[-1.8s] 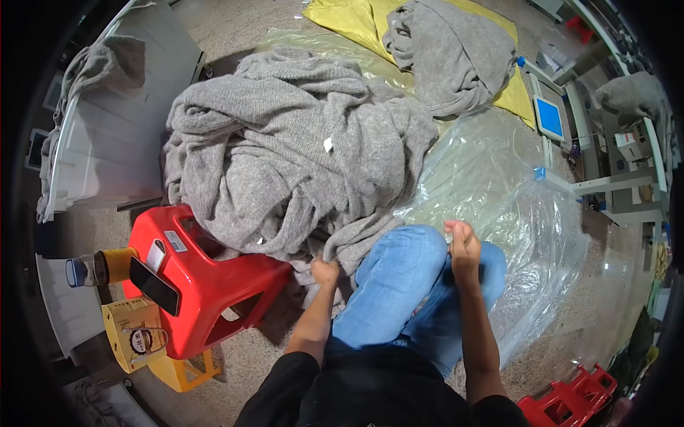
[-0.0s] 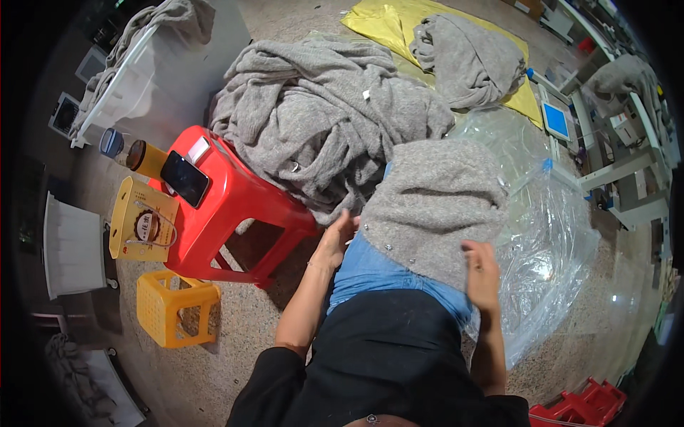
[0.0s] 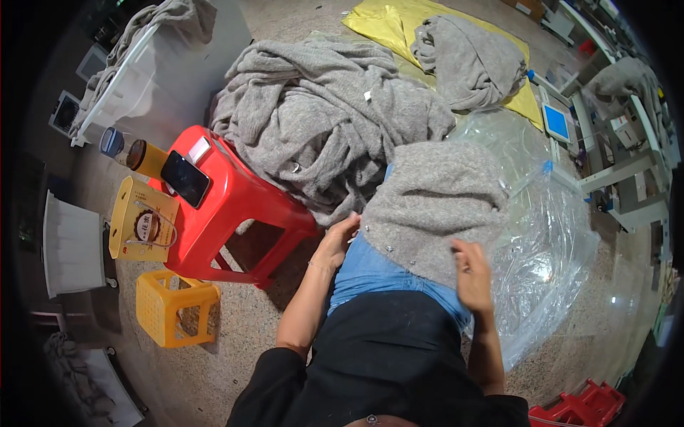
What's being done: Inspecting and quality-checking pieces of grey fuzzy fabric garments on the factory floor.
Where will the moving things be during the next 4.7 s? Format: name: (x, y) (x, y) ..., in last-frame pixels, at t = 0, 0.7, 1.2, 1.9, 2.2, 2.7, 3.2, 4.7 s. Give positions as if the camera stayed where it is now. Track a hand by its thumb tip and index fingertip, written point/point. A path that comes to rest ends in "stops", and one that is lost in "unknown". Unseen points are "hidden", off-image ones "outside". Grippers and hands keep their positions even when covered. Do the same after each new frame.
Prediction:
small metal thread snips: (455, 251) (423, 259) (431, 258) (402, 262) (391, 262) (389, 262) (389, 260) (449, 252)
left hand: (358, 221)/(361, 219) (356, 213)/(354, 220) (349, 213)/(352, 218) (380, 255)/(378, 253) (381, 262)/(381, 259) (379, 261)/(380, 259) (380, 263)/(381, 260) (416, 273)/(425, 271)
right hand: (461, 257)/(457, 245) (419, 260)/(419, 237) (428, 259)/(428, 243) (410, 259)/(404, 272) (397, 264)/(398, 281) (395, 262)/(397, 277) (395, 261)/(400, 277) (438, 250)/(436, 255)

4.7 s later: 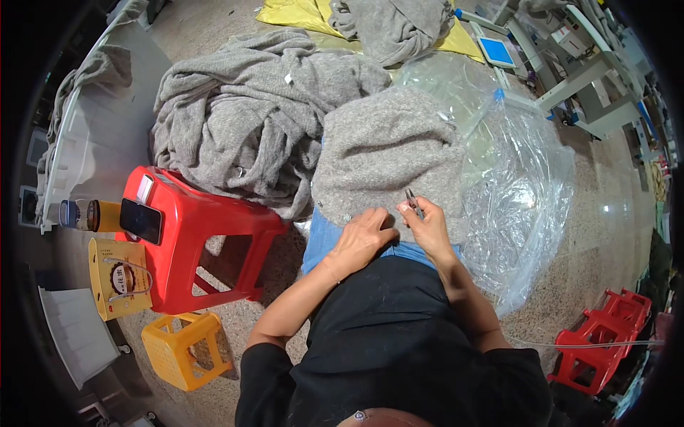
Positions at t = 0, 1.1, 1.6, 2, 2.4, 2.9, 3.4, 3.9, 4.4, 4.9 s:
grey fuzzy buttoned cardigan: (390, 160) (391, 161) (380, 162) (391, 158) (389, 152) (394, 148) (490, 146) (511, 136) (571, 152) (538, 186)
small metal thread snips: (414, 205) (373, 233) (421, 212) (378, 188) (380, 192) (364, 172) (603, 152) (622, 248) (622, 288) (482, 241)
left hand: (385, 237)/(394, 232) (365, 245)/(364, 242) (351, 237)/(356, 246) (320, 195)/(322, 190) (326, 186)/(328, 177) (346, 196)/(344, 185) (369, 123)/(371, 107) (438, 12)/(449, 7) (494, 45)/(507, 49) (463, 176)/(477, 169)
right hand: (401, 206)/(401, 212) (376, 231)/(383, 252) (401, 215)/(407, 227) (366, 191)/(364, 181) (369, 198)/(369, 177) (349, 189)/(358, 168) (572, 136)/(576, 126) (662, 152)/(663, 144) (613, 282)/(614, 278) (475, 243)/(480, 240)

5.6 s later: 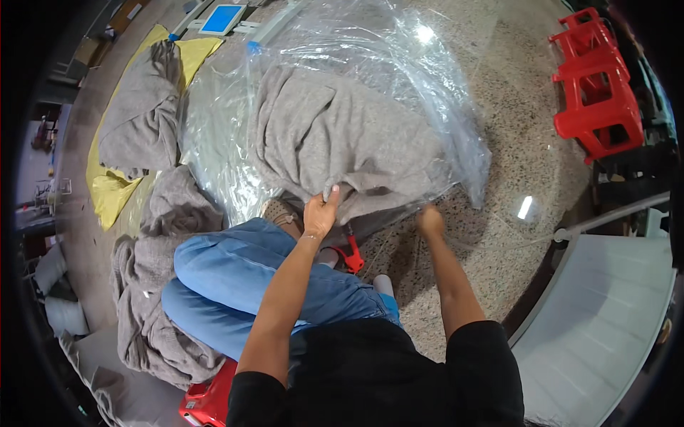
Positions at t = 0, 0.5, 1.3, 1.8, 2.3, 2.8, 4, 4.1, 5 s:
grey fuzzy buttoned cardigan: (344, 141) (343, 128) (307, 152) (204, 268) stops
grey fuzzy buttoned cardigan: hidden hidden hidden (148, 282) (161, 266) (158, 292) (142, 271) (133, 271) (202, 274)
left hand: (338, 191)/(330, 201) (319, 182)/(323, 184) (353, 247)/(353, 227) (197, 329)/(188, 324) (154, 271)/(154, 276) (209, 338)/(202, 335) (94, 264)/(90, 259) (99, 270)/(93, 261) (194, 331)/(198, 332)
right hand: (419, 215)/(422, 207) (359, 230)/(357, 226) (388, 219)/(397, 223) (365, 245)/(365, 235) (340, 191)/(346, 188) (145, 263)/(139, 249) (183, 251)/(191, 251) (176, 239)/(187, 238) (239, 216)/(232, 209)

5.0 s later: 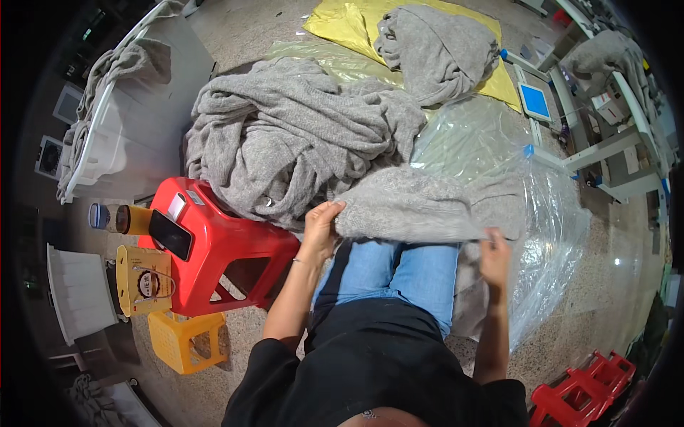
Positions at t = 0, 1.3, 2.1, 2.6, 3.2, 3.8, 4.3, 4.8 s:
grey fuzzy buttoned cardigan: (417, 208) (400, 218) stops
small metal thread snips: hidden (372, 254) (363, 252) (358, 251) (407, 251) (410, 238) (400, 245) (376, 256)
left hand: (342, 205)/(343, 210) (350, 248)/(351, 246) (350, 253)/(349, 251) (344, 250)/(344, 250) (367, 252)/(372, 245) (382, 265)/(373, 261) (370, 258)/(372, 256) (364, 256)/(363, 256)
right hand: (487, 240)/(489, 232) (378, 241)/(370, 261) unknown

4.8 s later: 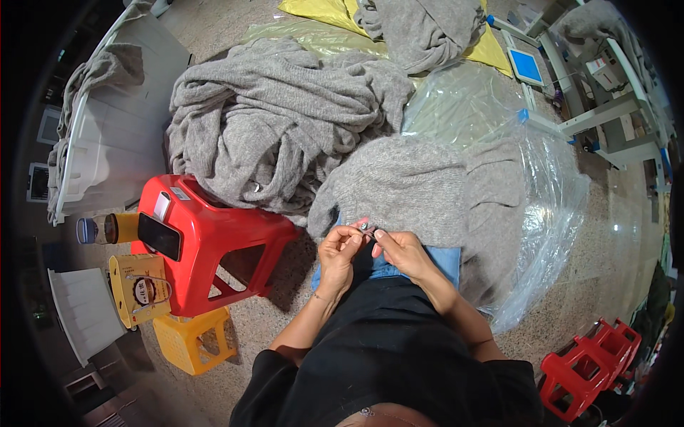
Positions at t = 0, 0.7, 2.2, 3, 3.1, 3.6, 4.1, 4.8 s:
small metal thread snips: (373, 234) (414, 230) (411, 194) (413, 192) (413, 192) (411, 194) (390, 215) (386, 208)
left hand: (360, 235)/(359, 235) (346, 220)/(347, 220) (374, 195)/(376, 196) (384, 208)/(382, 204) (384, 208)/(382, 204) (381, 207)/(381, 204) (377, 207)/(376, 204) (376, 210)/(375, 207)
right hand: (379, 232)/(378, 254) (401, 227)/(407, 225) (397, 191)/(398, 199) (392, 194)/(396, 199) (393, 195)/(396, 199) (393, 196)/(397, 199) (398, 206)/(391, 236) (391, 205)/(392, 232)

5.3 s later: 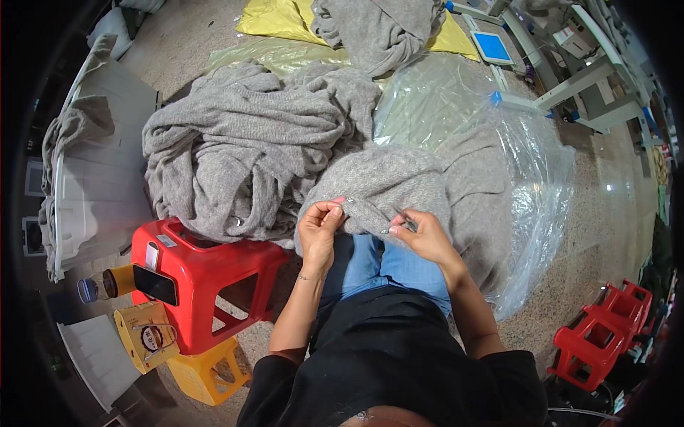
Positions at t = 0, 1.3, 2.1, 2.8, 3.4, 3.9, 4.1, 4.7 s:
grey fuzzy buttoned cardigan: (379, 190) (379, 194) (378, 196) (381, 197) (479, 142) (571, 164) (514, 222) (467, 186)
small metal thread snips: (406, 219) (404, 219) (376, 241) hidden hidden hidden hidden hidden
left hand: (339, 208)/(339, 207) (366, 235)/(368, 237) (367, 238)/(367, 238) (309, 230)/(303, 194) (341, 110)/(350, 98) (530, 50)/(530, 57) (476, 132)/(472, 133) (262, 152)/(258, 140)
right hand: (392, 231)/(395, 224) (404, 224)/(401, 226) (381, 240)/(387, 262) (338, 241)/(337, 227) (623, 132)/(625, 133) (633, 322)/(640, 314) (506, 338)/(508, 329) (459, 269)/(462, 265)

